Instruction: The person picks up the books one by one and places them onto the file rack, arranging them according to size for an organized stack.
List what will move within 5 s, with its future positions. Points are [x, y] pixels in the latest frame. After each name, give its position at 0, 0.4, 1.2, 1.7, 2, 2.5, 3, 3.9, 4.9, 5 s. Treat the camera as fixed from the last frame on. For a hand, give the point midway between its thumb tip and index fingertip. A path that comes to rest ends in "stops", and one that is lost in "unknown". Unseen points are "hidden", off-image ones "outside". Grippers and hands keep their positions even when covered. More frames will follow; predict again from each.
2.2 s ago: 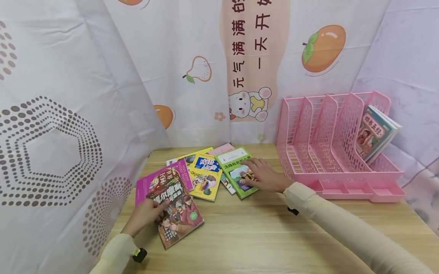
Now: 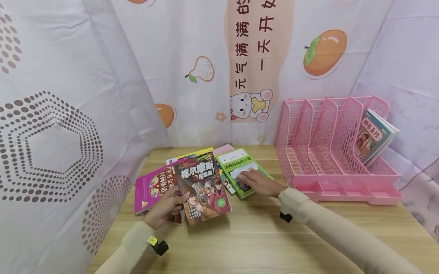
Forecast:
dark brown Sherlock Holmes book: [202, 187] [212, 184] [233, 176] [250, 159] [266, 151] [289, 142] [309, 139] [333, 134] [361, 130] [366, 129]
left hand: [192, 194] [203, 187] [221, 186] [226, 186] [233, 184] [247, 184] [261, 186] [291, 183] [300, 181] [301, 181]
right hand: [243, 180] [241, 181] [250, 190] [267, 174] [278, 167] [300, 159] [323, 158] [344, 156] [366, 154] [371, 153]

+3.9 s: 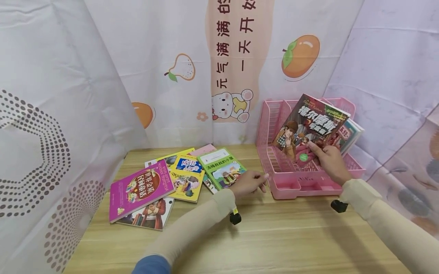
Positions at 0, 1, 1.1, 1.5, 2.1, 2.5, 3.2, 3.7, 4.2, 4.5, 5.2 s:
dark brown Sherlock Holmes book: [309, 133] [333, 129] [337, 128] [364, 128] [373, 132] [354, 134] [344, 132] [340, 135] stops
left hand: [272, 181] [280, 179] [281, 179] [281, 179] [281, 178] [281, 178] [281, 178] [280, 178] [281, 178] [281, 178] [264, 169]
right hand: [319, 154] [338, 151] [342, 150] [366, 150] [372, 151] [362, 149] [346, 153] [350, 151] [348, 149] [351, 149] [315, 138]

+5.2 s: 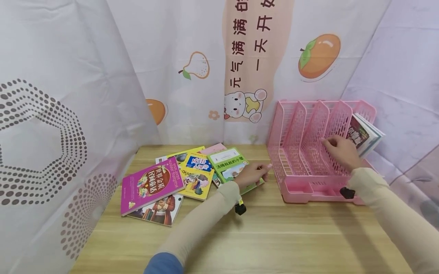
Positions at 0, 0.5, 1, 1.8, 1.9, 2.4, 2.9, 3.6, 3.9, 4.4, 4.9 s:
green Uncle Tom's Cabin book: [233, 169] [233, 169] [233, 169] [233, 169] [233, 169] [236, 173] [234, 168] [242, 159] [246, 164] [254, 154] [271, 142]
left hand: [275, 171] [253, 162] [231, 167] [222, 179] [223, 181] [228, 185] [233, 175] [230, 166] [235, 171] [236, 180] [243, 180]
right hand: [330, 142] [309, 142] [286, 148] [258, 162] [257, 164] [256, 174] [254, 174] [256, 170] [259, 177] [263, 163] [275, 157]

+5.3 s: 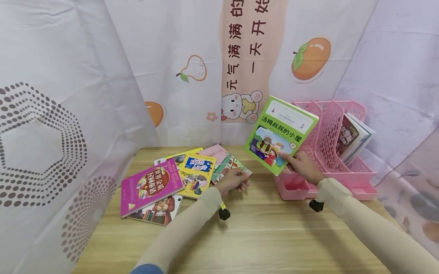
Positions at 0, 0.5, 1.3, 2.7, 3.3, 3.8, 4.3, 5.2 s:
green Uncle Tom's Cabin book: [282, 136] [302, 129] [338, 124] [350, 129] hidden hidden [332, 139] [333, 139]
left hand: [254, 178] [278, 177] [289, 177] [288, 178] [288, 177] [289, 177] [288, 177] [272, 166]
right hand: [284, 151] [303, 145] [334, 141] [352, 148] unknown

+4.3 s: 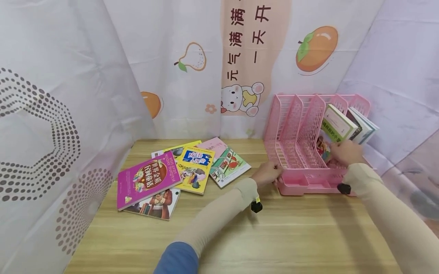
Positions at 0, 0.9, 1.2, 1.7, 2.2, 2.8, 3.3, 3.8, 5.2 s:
green Uncle Tom's Cabin book: [335, 134] [348, 140] stops
yellow book with blue title panel: [194, 169] [194, 169] [194, 169] [194, 169] [194, 169] [194, 169] [194, 169] [195, 171] [208, 167]
left hand: [288, 173] [272, 161] [263, 159] [248, 158] [239, 157] [213, 159] [193, 166] [191, 170] [202, 164]
right hand: [339, 150] [305, 143] [293, 145] [272, 148] [250, 152] [241, 158] [238, 162] [239, 165] [237, 176]

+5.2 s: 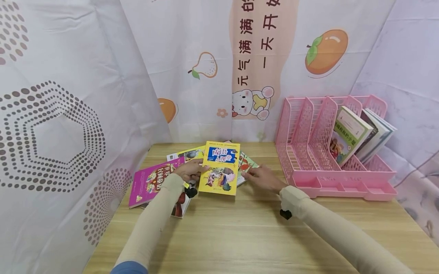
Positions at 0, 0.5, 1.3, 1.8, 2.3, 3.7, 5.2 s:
yellow book with blue title panel: [219, 167] [228, 168] [238, 162] [260, 149] [283, 138] [332, 132] [361, 130]
left hand: [214, 165] [221, 164] [226, 176] [230, 180] [244, 179] [288, 178] [300, 177]
right hand: [247, 177] [242, 178] [247, 169] [267, 155] [288, 148] [335, 145] [361, 144]

